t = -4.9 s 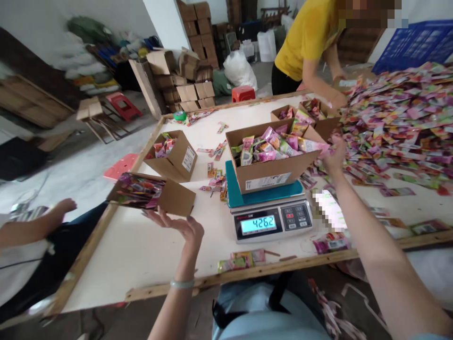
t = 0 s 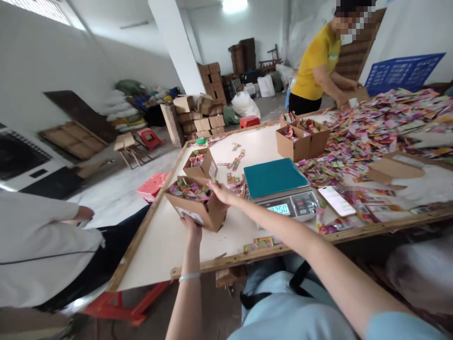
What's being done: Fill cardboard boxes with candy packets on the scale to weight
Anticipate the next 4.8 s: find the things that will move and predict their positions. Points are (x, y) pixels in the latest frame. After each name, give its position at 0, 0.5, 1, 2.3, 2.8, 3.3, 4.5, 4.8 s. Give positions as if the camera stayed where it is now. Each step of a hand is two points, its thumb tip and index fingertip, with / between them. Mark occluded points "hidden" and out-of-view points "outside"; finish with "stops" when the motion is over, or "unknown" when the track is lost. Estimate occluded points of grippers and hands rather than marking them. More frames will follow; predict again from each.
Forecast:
open cardboard box of candy: (198, 202) (190, 194) stops
open cardboard box of candy: (293, 144) (293, 144) (293, 144) (274, 147) (268, 143) stops
left hand: (186, 206)/(193, 200) (196, 213)/(168, 215) (240, 171)/(228, 164) (249, 162)/(250, 162) (233, 149)/(234, 146) (233, 148)/(233, 145) (230, 155)/(226, 147) (235, 149)/(231, 144)
right hand: (202, 181)/(207, 194) (277, 202)/(274, 198) (335, 174)/(335, 172) (286, 143)/(293, 145) (313, 171)/(324, 165) (330, 149)/(332, 152) (341, 164)/(341, 162) (351, 147)/(349, 147)

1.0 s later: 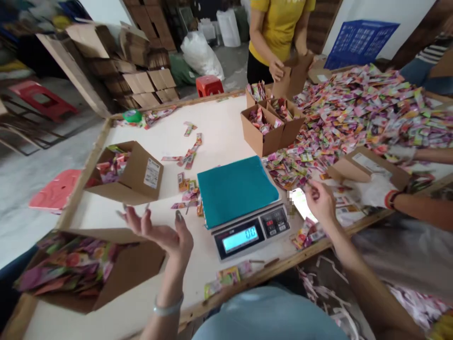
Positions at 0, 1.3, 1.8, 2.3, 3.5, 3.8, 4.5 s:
open cardboard box of candy: (261, 130) (236, 158) (224, 172) stops
left hand: (184, 205)/(164, 192) (202, 176)/(204, 172) (163, 179)/(168, 163) (158, 182)/(163, 164) (156, 192)/(149, 171) (164, 182)/(160, 164) (202, 168)/(196, 145)
right hand: (306, 188)/(305, 182) (253, 170)/(263, 166) (281, 170)/(291, 161) (300, 148)/(303, 153) (308, 163)/(307, 159) (320, 146)/(317, 145) (232, 131)/(223, 120)

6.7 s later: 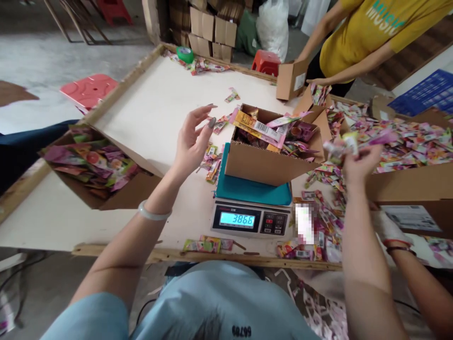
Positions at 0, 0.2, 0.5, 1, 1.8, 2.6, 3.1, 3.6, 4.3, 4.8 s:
open cardboard box of candy: (275, 146) (275, 146) (275, 146) (275, 146) (275, 146) (139, 171) (102, 137) stops
handful of candy packets: (354, 145) (408, 61) (271, 138) (287, 135) (287, 135) hidden hidden hidden hidden hidden
few pink candy packets: hidden hidden hidden hidden hidden (163, 148) (162, 167) (191, 256) hidden hidden
left hand: (213, 127)/(214, 109) (217, 128)/(218, 107) (220, 132)/(227, 114) (215, 130)/(221, 109) (221, 165)/(213, 147) (113, 171)/(141, 172) (67, 193)/(57, 171) (114, 171)/(109, 156) (193, 154)/(185, 124) (217, 167)/(215, 133)
right hand: (351, 147)/(361, 145) (392, 84)/(412, 65) (276, 152)/(272, 148) (329, 116)/(327, 109) (342, 112)/(318, 114) (159, 158)/(171, 146) (149, 180)/(154, 167) (192, 261)/(180, 261) (344, 171)/(341, 164) (358, 179)/(346, 191)

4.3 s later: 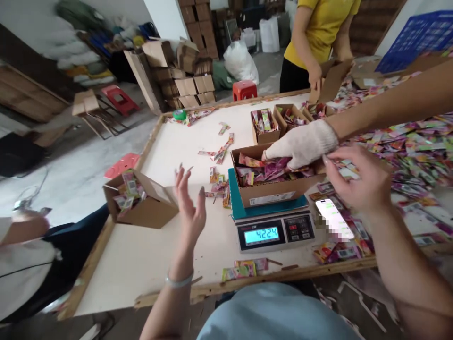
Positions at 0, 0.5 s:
left hand: (203, 191)/(191, 172) (224, 195)/(214, 170)
right hand: (327, 160)/(322, 156) (335, 166)/(335, 178)

